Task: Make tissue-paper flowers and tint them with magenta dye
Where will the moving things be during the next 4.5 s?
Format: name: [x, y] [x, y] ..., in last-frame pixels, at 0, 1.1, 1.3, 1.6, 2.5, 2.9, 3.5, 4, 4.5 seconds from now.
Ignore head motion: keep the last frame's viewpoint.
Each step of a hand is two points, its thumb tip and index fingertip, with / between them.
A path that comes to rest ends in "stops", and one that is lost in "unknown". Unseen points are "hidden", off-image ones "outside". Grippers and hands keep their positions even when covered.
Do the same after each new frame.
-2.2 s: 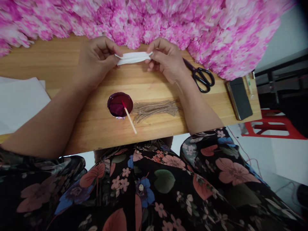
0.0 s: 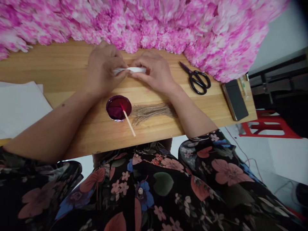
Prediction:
pleated white tissue paper: [130, 70] [129, 71] [129, 73] [130, 73] [128, 74] [127, 77] [129, 75] [126, 74] [129, 55]
left hand: [129, 71]/[127, 71] [130, 72]/[127, 72] [127, 72]/[124, 73] [120, 70]/[117, 71] [121, 66]/[117, 66] [121, 71]/[120, 72] [124, 69]/[121, 70] [123, 68]/[121, 72] [109, 46]/[111, 51]
right hand: [128, 69]/[132, 73] [126, 74]/[129, 75] [128, 73]/[132, 77] [130, 75]/[134, 77] [130, 70]/[132, 74] [132, 74]/[130, 75] [132, 71]/[133, 75] [130, 70]/[131, 71] [138, 55]/[137, 57]

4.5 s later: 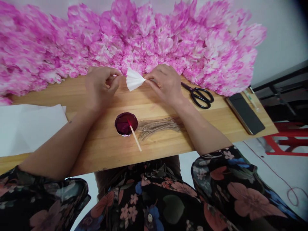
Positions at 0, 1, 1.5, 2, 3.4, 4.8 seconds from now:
pleated white tissue paper: [136, 80] [133, 85] [136, 81] [134, 83] [137, 80] [136, 80]
left hand: [120, 74]/[122, 77] [127, 82]/[126, 88] [129, 83]/[128, 84] [130, 85]/[127, 89] [122, 78]/[123, 80] [128, 82]/[128, 85]
right hand: [143, 79]/[142, 80] [139, 84]/[138, 85] [142, 80]/[142, 81] [139, 83]/[138, 85] [143, 81]/[143, 83] [142, 82]/[142, 84]

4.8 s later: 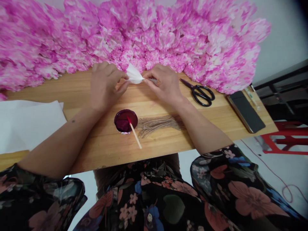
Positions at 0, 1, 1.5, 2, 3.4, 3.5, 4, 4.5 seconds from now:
pleated white tissue paper: [136, 76] [135, 85] [139, 86] [140, 92] [138, 84] [139, 85] [138, 90] [134, 81]
left hand: [127, 79]/[127, 82] [134, 83]/[135, 86] [130, 82]/[131, 85] [135, 84]/[136, 90] [132, 85]/[132, 85] [133, 85]/[132, 87] [134, 84]/[134, 88] [128, 82]/[128, 81]
right hand: [142, 79]/[142, 81] [139, 81]/[139, 82] [142, 81]/[138, 81] [138, 87]/[135, 87] [142, 81]/[139, 83] [141, 82]/[138, 83] [139, 85]/[138, 86] [146, 75]/[146, 77]

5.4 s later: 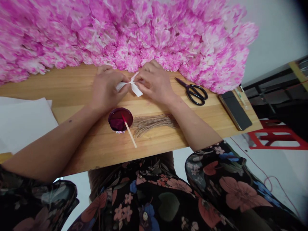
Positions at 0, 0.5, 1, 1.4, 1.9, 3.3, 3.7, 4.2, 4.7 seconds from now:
pleated white tissue paper: [133, 85] [131, 79] [131, 79] [132, 81] [129, 76] [130, 74] [132, 79] [130, 83] [129, 84]
left hand: [130, 84]/[129, 84] [127, 81]/[123, 81] [126, 80]/[126, 80] [130, 82]/[128, 83] [125, 79]/[122, 79] [125, 78]/[124, 78] [127, 81]/[128, 79] [129, 83]/[129, 83] [131, 84]/[129, 85]
right hand: [131, 82]/[133, 83] [143, 74]/[143, 76] [134, 81]/[133, 80] [132, 82]/[134, 83] [141, 75]/[141, 77] [140, 76]/[139, 77] [134, 82]/[130, 72] [131, 84]/[133, 83] [131, 84]/[131, 84]

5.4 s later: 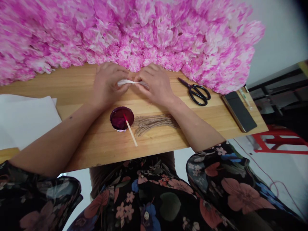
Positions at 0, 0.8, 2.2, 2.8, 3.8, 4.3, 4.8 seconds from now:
pleated white tissue paper: [130, 82] [131, 77] [129, 68] [127, 67] [129, 71] [132, 72] [130, 87]
piece of brown twine: hidden hidden [121, 74] [122, 73] [122, 74] [125, 75] [127, 82]
left hand: [132, 82]/[132, 80] [127, 79]/[127, 77] [122, 74]/[122, 76] [119, 72]/[122, 75] [125, 68]/[120, 78] [123, 72]/[121, 77] [126, 82]/[126, 83]
right hand: [133, 82]/[133, 84] [153, 98]/[154, 101] [114, 82]/[128, 85] [112, 69]/[124, 74] [112, 75]/[126, 76] [122, 77]/[130, 77] [129, 84]/[127, 89]

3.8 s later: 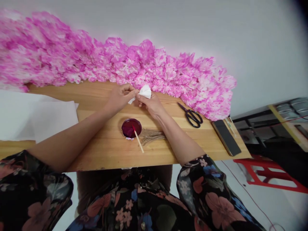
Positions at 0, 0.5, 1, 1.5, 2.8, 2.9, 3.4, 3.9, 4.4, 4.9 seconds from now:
pleated white tissue paper: [143, 92] [144, 93] [139, 103] stops
left hand: [141, 90]/[134, 96] [137, 92]/[134, 95] [136, 99]/[136, 100] stops
right hand: [131, 94]/[139, 95] [135, 96]/[141, 96] [138, 101]/[136, 104] [139, 101]/[137, 103] [136, 98]/[137, 98] [137, 98]/[136, 99] [137, 99]/[134, 102] [138, 99]/[136, 101] [136, 98]/[136, 97] [139, 98]/[136, 99]

